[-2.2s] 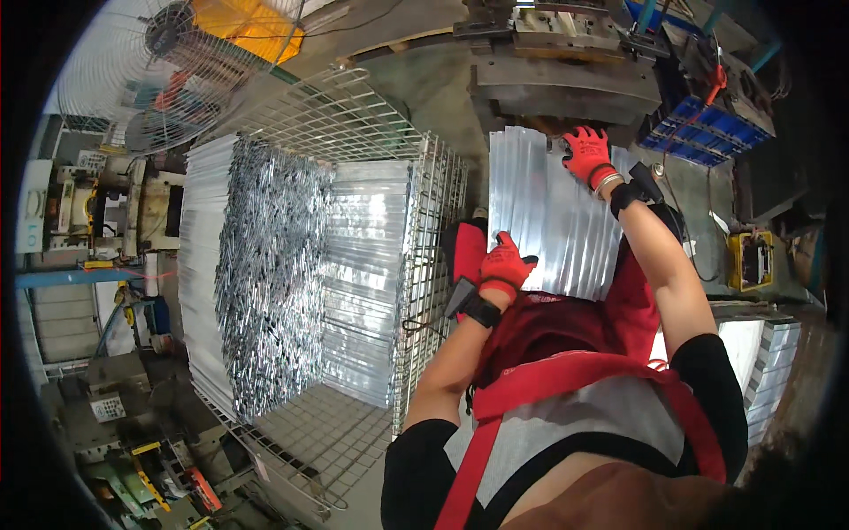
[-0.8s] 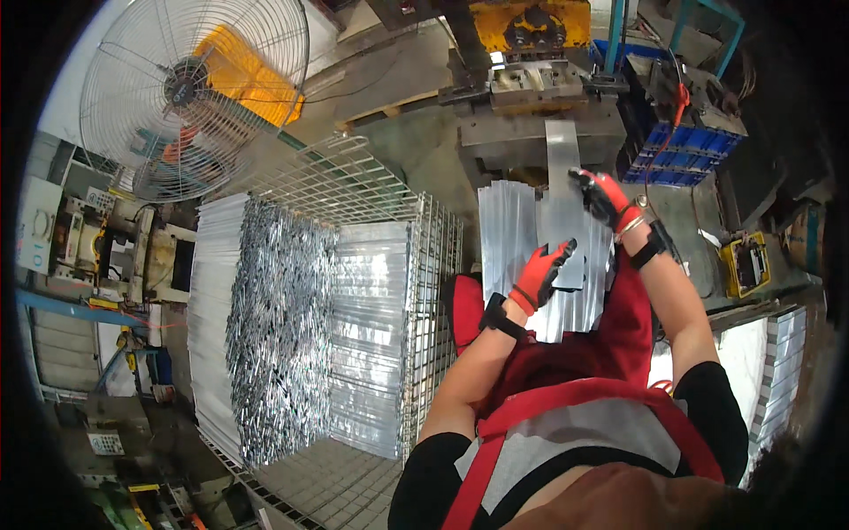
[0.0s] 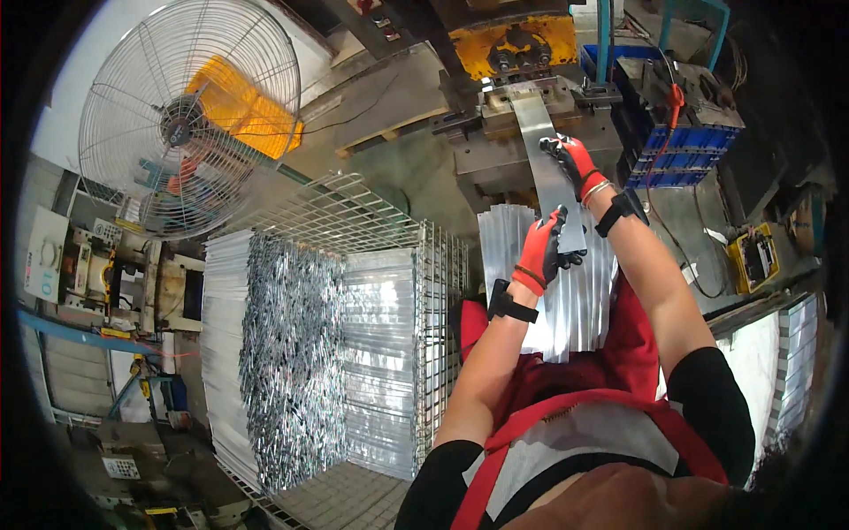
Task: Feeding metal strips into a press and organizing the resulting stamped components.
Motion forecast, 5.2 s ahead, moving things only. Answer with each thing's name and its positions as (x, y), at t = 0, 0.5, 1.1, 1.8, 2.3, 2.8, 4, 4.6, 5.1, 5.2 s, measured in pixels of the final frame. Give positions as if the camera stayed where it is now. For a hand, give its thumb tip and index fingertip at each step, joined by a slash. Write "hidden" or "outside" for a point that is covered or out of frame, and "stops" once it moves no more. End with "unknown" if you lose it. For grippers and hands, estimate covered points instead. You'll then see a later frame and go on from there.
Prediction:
flat silver metal strip: (553, 170) (551, 172) (553, 173) (571, 184) (551, 170) (552, 172) (580, 282) hidden hidden hidden
left hand: (552, 207)/(571, 221) (553, 209)/(568, 217) (554, 223)/(565, 225) (538, 243)/(552, 236) (552, 210)/(574, 221) (554, 210)/(573, 224) (574, 329)/(580, 314) (522, 313)/(507, 312) (576, 353)/(552, 316) (577, 356)/(551, 314)
right hand: (549, 141)/(544, 145) (549, 138)/(542, 142) (550, 145)/(547, 145) (563, 160)/(576, 171) (549, 139)/(543, 140) (550, 140)/(544, 143) (589, 258)/(569, 260) (552, 239)/(561, 206) (566, 242)/(563, 209) (569, 242)/(566, 210)

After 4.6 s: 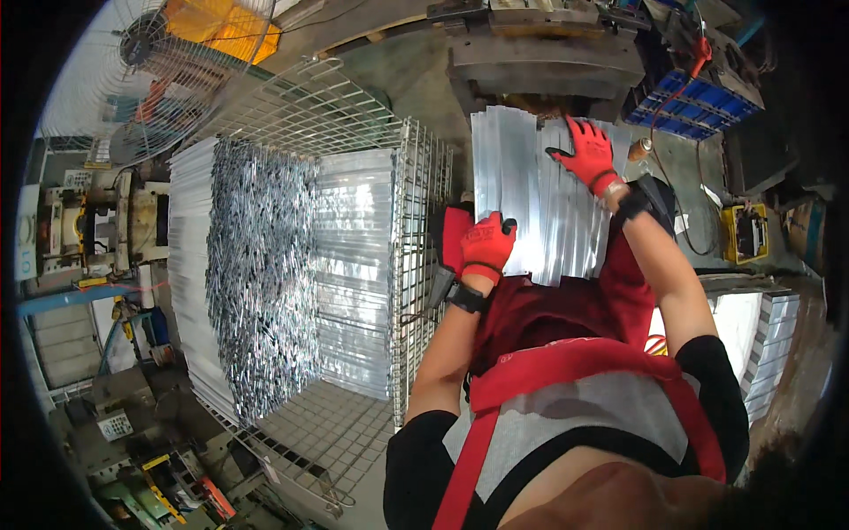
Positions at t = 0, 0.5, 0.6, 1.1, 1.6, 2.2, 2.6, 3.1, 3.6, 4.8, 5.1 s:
flat silver metal strip: hidden hidden hidden (590, 194) (569, 145) (580, 106) (568, 72) (565, 77) stops
left hand: (513, 227)/(496, 224) (568, 279)/(545, 234) (567, 283)/(544, 232) (574, 263)/(550, 216) (566, 207)/(566, 201) (563, 155)/(579, 159) (562, 118)/(583, 131) (564, 119)/(582, 133) (565, 120)/(579, 132) (567, 128)/(592, 143) (561, 115)/(581, 129)
right hand: (553, 152)/(566, 118) (566, 158)/(566, 123) (570, 159)/(570, 125) (602, 142)/(607, 114) (634, 96)/(621, 83) (583, 73)/(575, 70) (561, 45)/(552, 44) (561, 44)/(555, 47) (560, 48)/(551, 50) (567, 59)/(578, 71) (572, 55)/(564, 57)

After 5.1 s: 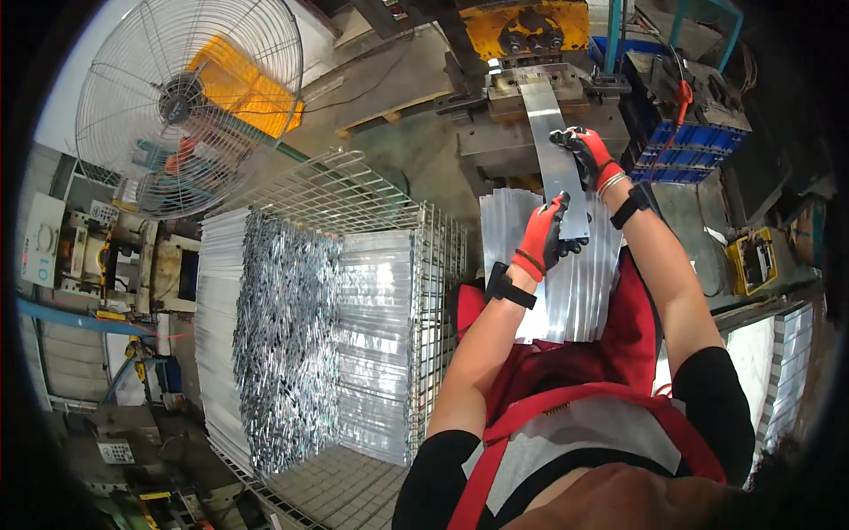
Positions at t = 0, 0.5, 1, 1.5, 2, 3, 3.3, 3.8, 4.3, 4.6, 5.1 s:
flat silver metal strip: (557, 159) (557, 160) (559, 157) (579, 272) (530, 250) hidden hidden hidden hidden hidden hidden
left hand: (553, 194)/(572, 205) (558, 194)/(574, 204) (558, 195)/(576, 204) (573, 302)/(568, 305) (555, 314)/(520, 299) (542, 306)/(507, 270) (574, 337)/(550, 303) (584, 339)/(575, 308) (587, 342)/(568, 295) (591, 337)/(562, 288) (570, 318)/(562, 304)
right hand: (560, 134)/(554, 137) (561, 133)/(554, 134) (564, 129)/(556, 130) (597, 264)/(588, 256) (573, 265)/(561, 259) (576, 225)/(567, 203) (587, 230)/(583, 209) (577, 265)/(575, 237) (567, 220)/(570, 192) (594, 226)/(598, 208) (596, 260)/(601, 240)

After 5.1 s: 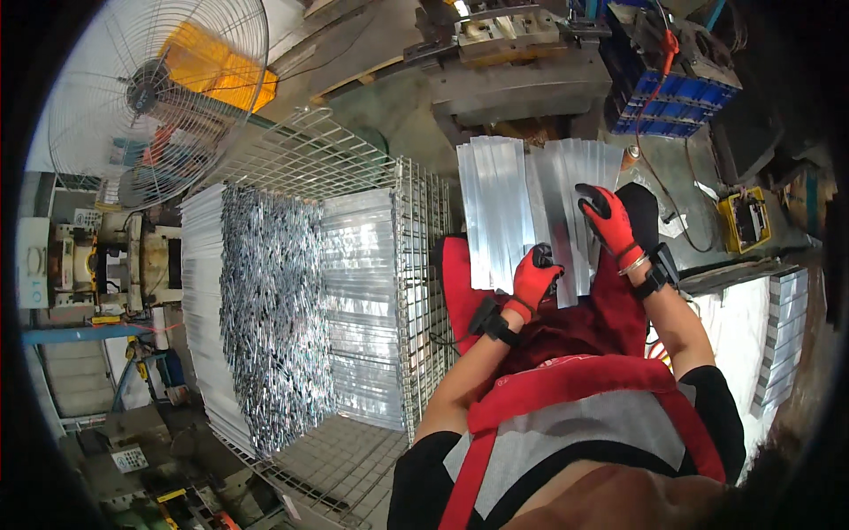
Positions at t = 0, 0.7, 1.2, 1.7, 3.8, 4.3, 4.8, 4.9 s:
flat silver metal strip: (568, 225) (555, 140) (532, 100) (539, 99) (538, 100) (539, 107) (563, 154) (569, 190)
left hand: (560, 267)/(551, 253) (533, 193)/(551, 191) (537, 137)/(551, 149) (539, 134)/(556, 148) (540, 137)/(561, 152) (540, 138)/(558, 151) (567, 219)/(577, 213) (568, 238)/(569, 235)
right hand: (585, 207)/(590, 185) (560, 124)/(561, 125) (544, 78)/(537, 80) (540, 77)/(537, 82) (537, 71)/(535, 74) (535, 72)/(531, 76) (589, 137)/(569, 135) (587, 182)/(575, 171)

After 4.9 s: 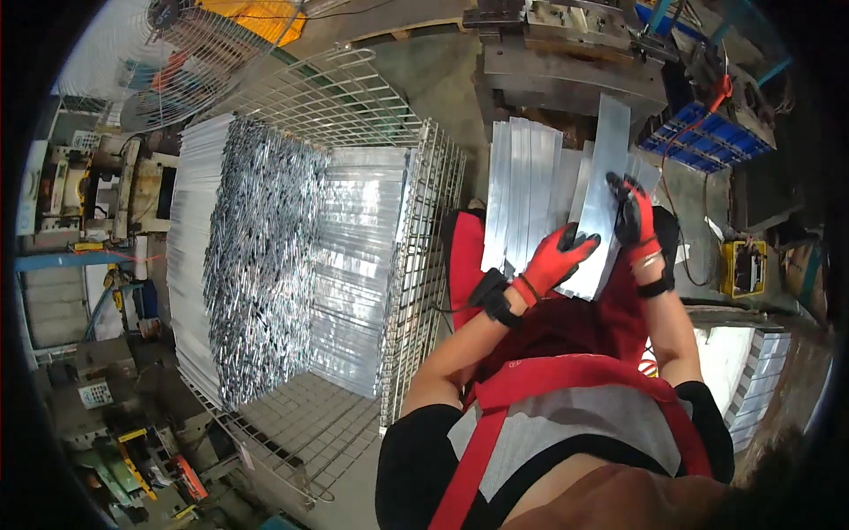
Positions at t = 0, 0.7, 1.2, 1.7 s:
left hand: (592, 243)/(592, 240) (526, 239)/(504, 230) (591, 281)/(577, 227) (587, 282)/(580, 231)
right hand: (621, 192)/(610, 179) (599, 161)/(621, 133) (621, 166)/(632, 150) (621, 187)/(624, 172)

